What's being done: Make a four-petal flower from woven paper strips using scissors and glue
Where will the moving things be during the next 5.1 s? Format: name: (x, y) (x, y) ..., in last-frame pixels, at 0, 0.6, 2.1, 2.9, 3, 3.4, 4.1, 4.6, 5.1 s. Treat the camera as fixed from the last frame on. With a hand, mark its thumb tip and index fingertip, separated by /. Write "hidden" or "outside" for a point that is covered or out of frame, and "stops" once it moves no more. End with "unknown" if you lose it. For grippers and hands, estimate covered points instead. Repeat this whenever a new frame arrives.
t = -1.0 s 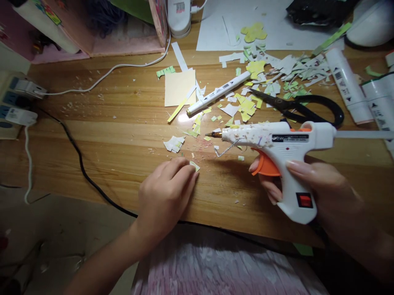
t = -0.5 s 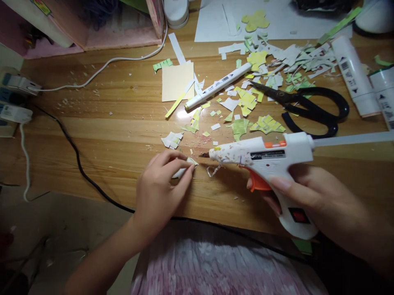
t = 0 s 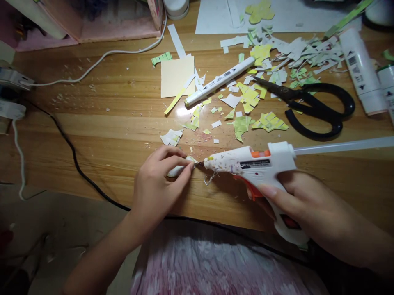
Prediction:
white hot glue gun: (262, 170) (262, 171) (264, 172) (272, 164) (272, 164) (276, 163) stops
left hand: (190, 165)/(192, 167) (190, 165)/(193, 167) (190, 164)/(192, 167) (192, 166)/(191, 166) (192, 166)/(191, 166) (191, 165)/(194, 159) (193, 168)/(197, 160) (192, 168)/(196, 161) (188, 167)/(196, 166)
right hand: (252, 181)/(258, 205) (244, 184)/(249, 201) (253, 187)/(242, 194) (265, 178)/(257, 192) (265, 177)/(261, 195) (268, 175)/(268, 198) (271, 174)/(278, 203) (267, 172)/(275, 200) (269, 174)/(274, 200)

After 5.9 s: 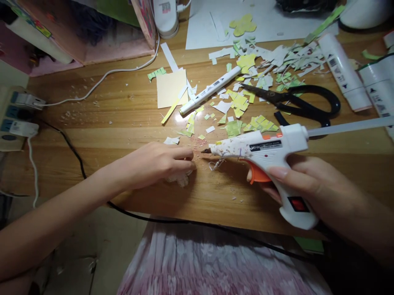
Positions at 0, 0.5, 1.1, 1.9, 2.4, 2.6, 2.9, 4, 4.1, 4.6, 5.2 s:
white hot glue gun: (270, 155) (268, 154) (265, 154) (265, 153) (263, 154) (263, 154) (264, 154) (246, 163) (246, 163) (246, 164) (258, 161)
woven paper four-petal flower: (182, 176) (183, 178) (183, 167) (182, 177) stops
left hand: (182, 165)/(194, 171) (185, 171)/(192, 172) (188, 182)/(193, 174) (188, 166)/(193, 168) stops
right hand: (259, 164)/(267, 195) (257, 163)/(264, 189) (254, 165)/(272, 193) (255, 164)/(249, 181) (253, 163)/(255, 185) (253, 164)/(261, 190) (254, 163)/(262, 190) (238, 173)/(253, 201) (239, 174)/(255, 201) (239, 173)/(256, 201) (246, 171)/(257, 195)

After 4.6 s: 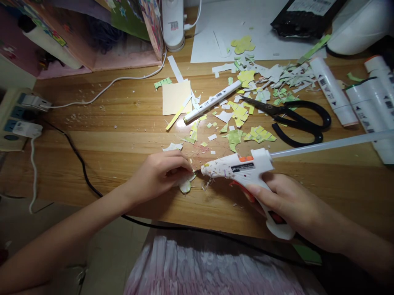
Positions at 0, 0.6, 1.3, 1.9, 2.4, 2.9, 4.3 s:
white hot glue gun: (247, 172) (259, 169) (265, 163) (265, 163) (258, 164) (250, 166) (245, 158)
left hand: (190, 172)/(193, 175) (190, 172)/(192, 172) (190, 170)/(191, 171) (189, 167)/(191, 171) (184, 170)/(190, 168) (187, 171)/(188, 173) (187, 171)/(188, 171)
right hand: (241, 180)/(257, 208) (248, 179)/(258, 201) (255, 172)/(262, 194) (256, 173)/(264, 199) (249, 172)/(248, 192) (242, 175)/(252, 199) (236, 167)/(243, 185)

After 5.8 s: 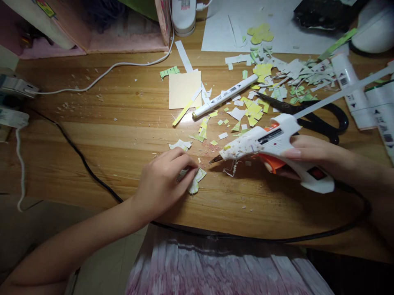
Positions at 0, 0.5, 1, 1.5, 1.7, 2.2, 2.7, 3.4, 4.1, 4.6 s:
white hot glue gun: (274, 144) (296, 143) (297, 140) (293, 140) (297, 134) (166, 177) (70, 132) (83, 127) stops
woven paper four-petal flower: (194, 179) (195, 180) (200, 179) (190, 177) (189, 198) (190, 185) (190, 178) (265, 129) (265, 125) (238, 106)
left hand: (195, 169)/(196, 171) (197, 168)/(197, 172) (194, 181)/(203, 172) (217, 219)/(203, 181) (172, 198)/(192, 188) (172, 232)/(172, 227) (68, 159)/(73, 154) (321, 159)/(261, 160) (288, 128)/(257, 142) (263, 109)/(247, 117)
right hand: (272, 152)/(272, 166) (293, 154)/(280, 171) (300, 152)/(282, 169) (301, 153)/(288, 176) (310, 149)/(295, 175) (164, 236)/(158, 218) (193, 188)/(182, 179) (287, 144)/(286, 125) (259, 151)/(252, 155) (270, 134)/(251, 143)

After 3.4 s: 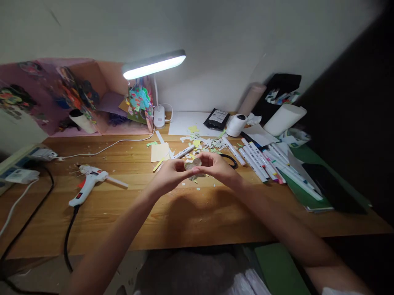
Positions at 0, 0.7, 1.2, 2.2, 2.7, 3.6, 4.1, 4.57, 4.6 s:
woven paper four-petal flower: (193, 166) (198, 166) (186, 159) (179, 158) (189, 169) stops
left hand: (202, 172)/(193, 179) (199, 165)/(195, 174) (191, 159)/(190, 163) (189, 159)/(188, 162) (200, 169)/(198, 170) stops
right hand: (193, 169)/(196, 164) (192, 175)/(194, 179) (197, 169)/(193, 175) (197, 170)/(196, 175) (199, 167)/(200, 171) (200, 166)/(199, 165) (205, 164)/(206, 168) (199, 169)/(200, 173) (199, 169)/(200, 174)

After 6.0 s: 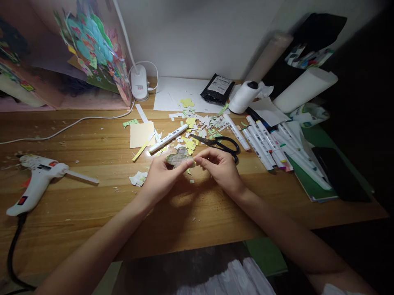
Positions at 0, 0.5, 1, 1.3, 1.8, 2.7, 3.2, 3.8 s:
woven paper four-petal flower: (180, 158) (180, 159) (183, 159) (179, 157) (173, 153) (175, 155) (184, 154) (182, 153)
left hand: (195, 161)/(190, 162) (195, 161)/(190, 162) (195, 162)/(194, 163) (192, 160)/(188, 161) (186, 153)/(184, 153) (188, 156)/(186, 158) (193, 161)/(191, 162) (192, 159)/(189, 157)
right hand: (194, 157)/(197, 162) (206, 147)/(207, 152) (199, 153)/(200, 163) (189, 165)/(194, 169) (197, 153)/(192, 157) (187, 166)/(185, 167) (190, 165)/(193, 171) (191, 164)/(191, 167)

